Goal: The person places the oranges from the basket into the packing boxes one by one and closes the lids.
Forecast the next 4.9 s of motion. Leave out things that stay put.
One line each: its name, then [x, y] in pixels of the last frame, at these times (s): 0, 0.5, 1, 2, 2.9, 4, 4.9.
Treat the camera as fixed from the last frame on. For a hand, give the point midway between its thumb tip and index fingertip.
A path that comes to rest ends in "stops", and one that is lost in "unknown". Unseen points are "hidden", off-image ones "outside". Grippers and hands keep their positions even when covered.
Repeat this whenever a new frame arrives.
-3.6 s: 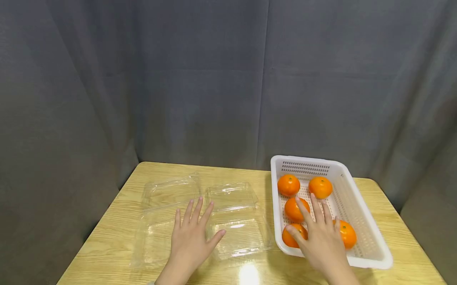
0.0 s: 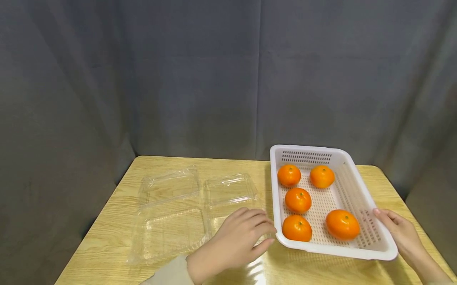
orange: [297, 229] [297, 229] [297, 229] [297, 229] [300, 230] [299, 196] [264, 197]
left hand: [273, 230] [282, 216] [295, 214] [307, 222] [303, 226] [300, 193] [265, 193]

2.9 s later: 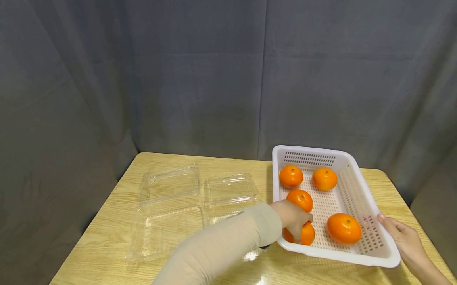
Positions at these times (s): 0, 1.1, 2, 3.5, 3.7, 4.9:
orange: [300, 233] [301, 198] [265, 198] [170, 206] [163, 210] [156, 221]
left hand: [304, 229] [302, 195] [266, 194] [179, 202] [172, 206] [166, 216]

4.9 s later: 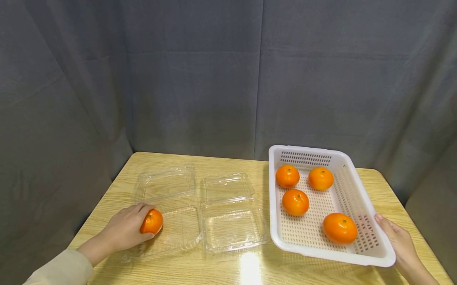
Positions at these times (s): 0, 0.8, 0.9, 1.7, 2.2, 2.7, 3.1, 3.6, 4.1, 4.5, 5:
left hand: [161, 217] [187, 205] [196, 205] [261, 213] [293, 218] [325, 223] [335, 216] [343, 210] [346, 213] [342, 221] [342, 230]

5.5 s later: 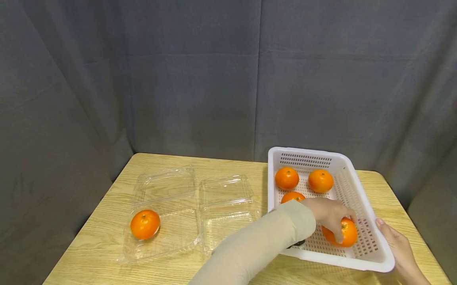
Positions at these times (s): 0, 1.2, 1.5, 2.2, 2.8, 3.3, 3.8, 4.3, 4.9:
orange: [340, 232] [331, 213] [314, 207] [265, 203] [222, 203] [200, 207] [185, 213] [174, 218] [174, 220]
left hand: [343, 228] [333, 208] [316, 202] [270, 199] [228, 199] [207, 203] [194, 206] [184, 213] [183, 214]

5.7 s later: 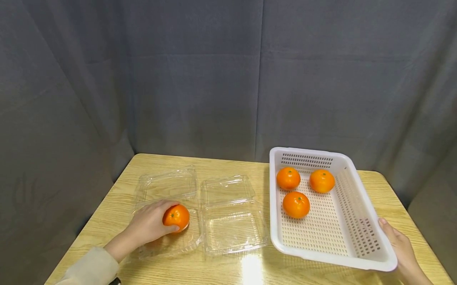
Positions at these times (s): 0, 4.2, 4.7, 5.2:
orange: [296, 205] [296, 205] [299, 208] [301, 214]
left hand: [184, 211] [312, 206] [301, 206] [303, 210]

